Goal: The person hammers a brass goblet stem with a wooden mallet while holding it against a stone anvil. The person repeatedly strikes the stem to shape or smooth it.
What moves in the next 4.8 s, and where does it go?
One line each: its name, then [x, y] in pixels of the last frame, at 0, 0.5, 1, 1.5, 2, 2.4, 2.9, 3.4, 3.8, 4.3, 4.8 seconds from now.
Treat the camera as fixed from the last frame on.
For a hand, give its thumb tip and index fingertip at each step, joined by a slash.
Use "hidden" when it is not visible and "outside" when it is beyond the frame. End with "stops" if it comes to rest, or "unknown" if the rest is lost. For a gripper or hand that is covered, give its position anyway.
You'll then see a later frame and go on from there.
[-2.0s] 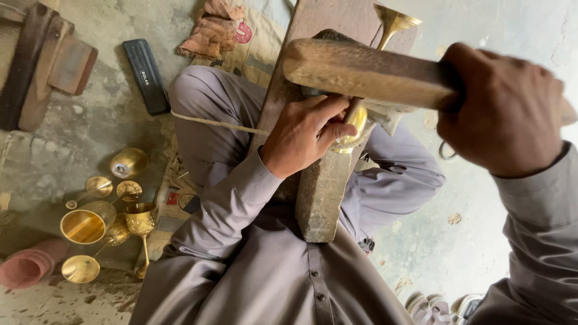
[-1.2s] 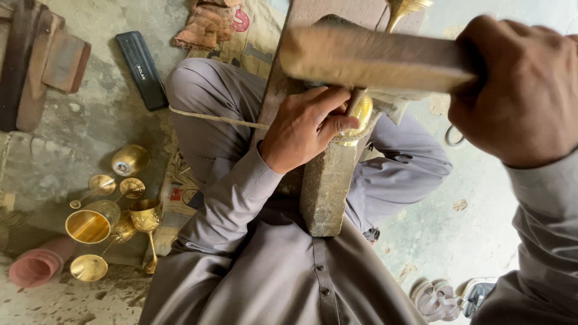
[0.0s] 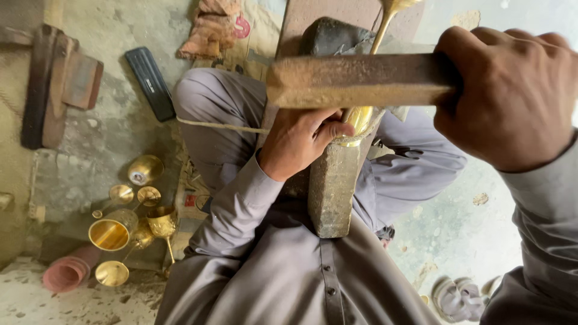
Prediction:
wooden mallet stick: [411, 80] [537, 83] [510, 76] [427, 55] [422, 44] [427, 41] [438, 52] [443, 68] [449, 73] [451, 90] [464, 105]
small metal chisel: [346, 116] [313, 87] [351, 80] [339, 86] [337, 80] [339, 83] [339, 89] [339, 98] [337, 101] [340, 100] [343, 100]
left hand: [356, 129]/[351, 104] [330, 101]/[316, 92] [361, 98]/[355, 75] [352, 101]/[342, 83] [347, 95]/[340, 80] [347, 95]/[338, 82] [348, 101]/[342, 85] [349, 106]/[339, 98] [349, 112]/[340, 95] [348, 113]/[344, 103] [356, 108]/[349, 98]
right hand: [456, 75]/[458, 66] [462, 129]/[477, 114] [492, 131]/[530, 72] [485, 60]/[471, 40] [468, 52]/[453, 33] [484, 69]/[464, 23] [498, 71]/[478, 28] [508, 83]/[490, 48] [509, 84]/[500, 56] [512, 108]/[494, 71] [520, 134]/[525, 105]

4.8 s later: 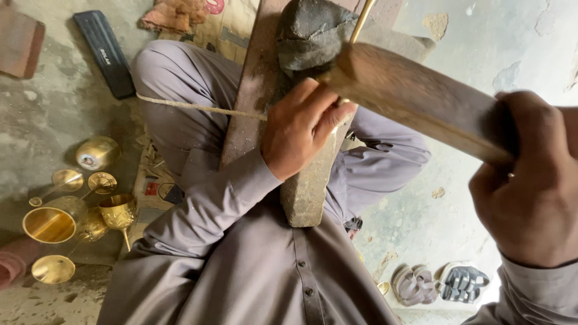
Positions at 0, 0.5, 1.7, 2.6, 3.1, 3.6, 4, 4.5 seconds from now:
wooden mallet stick: [456, 113] [513, 106] [506, 130] [528, 145] [451, 180] [455, 176] [501, 117] [475, 102]
small metal chisel: [336, 97] [355, 84] [372, 111] [374, 120] [363, 112] [343, 95] [342, 98] [363, 96]
left hand: [349, 107]/[342, 96] [357, 111]/[360, 76] [360, 126]/[388, 103] [356, 127]/[401, 111] [363, 123]/[377, 111] [362, 113]/[348, 78] [357, 109]/[347, 92] [367, 115]/[362, 88]
right hand: [504, 145]/[515, 118] [483, 158]/[549, 109] [487, 164]/[513, 128] [485, 168]/[517, 143] [483, 194]/[495, 174] [418, 203]/[443, 191] [511, 158]/[538, 127] [524, 135]/[525, 105]

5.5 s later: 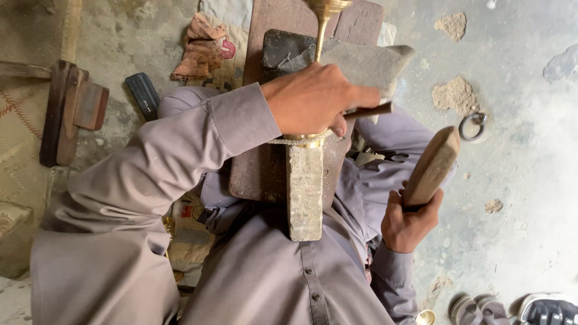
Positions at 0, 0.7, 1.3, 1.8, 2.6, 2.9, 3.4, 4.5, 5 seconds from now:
wooden mallet stick: [430, 172] [429, 140] [429, 77] [413, 88] [464, 31] [381, 25] [373, 26] [367, 45] [411, 64]
small metal chisel: [365, 112] [365, 116] [322, 95] [319, 102] [306, 62] [303, 71] [291, 78] [291, 87] [320, 84]
left hand: [349, 126]/[370, 103] [353, 115]/[373, 105] [331, 114]/[320, 94] [331, 113]/[317, 104] [322, 86]/[309, 63] [316, 91]/[304, 55] [307, 89]/[293, 73] [305, 95]/[295, 94] [328, 97]/[319, 79]
right hand: [398, 192]/[421, 180] [415, 152]/[449, 133] [462, 95]/[464, 71] [461, 102]/[463, 63] [495, 67]/[505, 25] [456, 26]/outside [431, 17]/outside [419, 45]/[399, 18] [471, 71]/[458, 52]

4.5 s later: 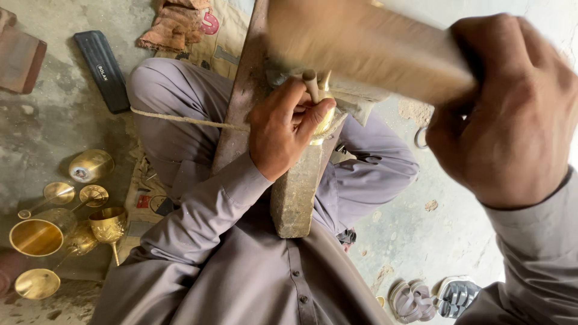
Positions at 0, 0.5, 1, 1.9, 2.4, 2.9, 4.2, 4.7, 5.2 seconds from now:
wooden mallet stick: [415, 61] [438, 83] [465, 121] [337, 24] [426, 41] [454, 98] [476, 88] [487, 119] [454, 119]
small metal chisel: [313, 89] [341, 89] [334, 70] [285, 86] [319, 81] [345, 98] [360, 83] [373, 108] [369, 110]
left hand: [329, 101]/[316, 97] [347, 104]/[340, 83] [347, 90]/[338, 75] [307, 96]/[287, 93] [330, 108]/[322, 65] [349, 115]/[348, 91] [356, 113]/[362, 72] [365, 125]/[379, 97] [361, 125]/[380, 100]
right hand: [471, 72]/[462, 42] [495, 101]/[490, 81] [473, 135]/[492, 110] [428, 12]/outside [482, 45]/[473, 8] [499, 118]/[498, 97] [465, 122]/[497, 111] [449, 148]/[474, 140] [445, 138]/[459, 133]

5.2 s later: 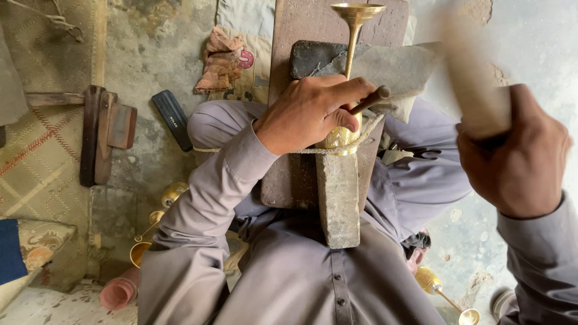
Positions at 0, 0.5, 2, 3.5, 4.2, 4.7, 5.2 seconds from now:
wooden mallet stick: [479, 90] [460, 88] [459, 189] [464, 88] [426, 74] [458, 106] [450, 99]
small metal chisel: [366, 104] [367, 103] [242, 168] [351, 103] [351, 103] [352, 108] [346, 111]
left hand: [363, 120]/[372, 91] [364, 120]/[372, 93] [263, 174]/[247, 162] [368, 108]/[357, 105] [368, 110]/[357, 105] [368, 109]/[358, 104] [363, 112]/[359, 102]
right hand: [472, 115]/[488, 106] [464, 110]/[485, 94] [432, 194]/[431, 194] [454, 91]/[481, 69] [463, 98]/[487, 77] [456, 100]/[489, 83] [458, 108]/[480, 94]

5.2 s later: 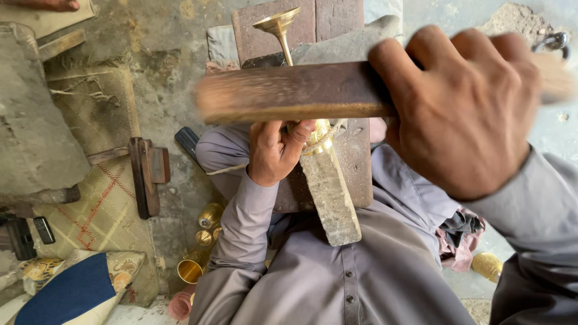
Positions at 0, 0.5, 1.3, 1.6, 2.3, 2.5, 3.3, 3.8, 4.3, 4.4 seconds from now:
wooden mallet stick: [370, 88] [338, 81] [393, 73] [366, 47] [391, 58] [357, 44] [375, 55] [351, 36] [362, 17] [359, 49]
small metal chisel: [294, 125] [296, 119] [298, 112] [300, 102] [302, 108] [299, 105] [302, 108] [297, 99] [299, 98] [299, 104]
left hand: [309, 122]/[307, 112] [309, 121]/[302, 117] [321, 118]/[310, 103] [316, 116]/[306, 100] [314, 120]/[308, 103] [315, 122]/[313, 103] [314, 123]/[311, 95] [310, 121]/[311, 93] stops
right hand: [383, 95]/[400, 74] [375, 74]/[395, 53] [414, 78]/[415, 47] [393, 54]/[390, 29] [409, 56]/[412, 36] [386, 60]/[393, 27] [417, 51]/[406, 29] [374, 52]/[369, 29] [378, 54]/[374, 22] [373, 53]/[368, 25]

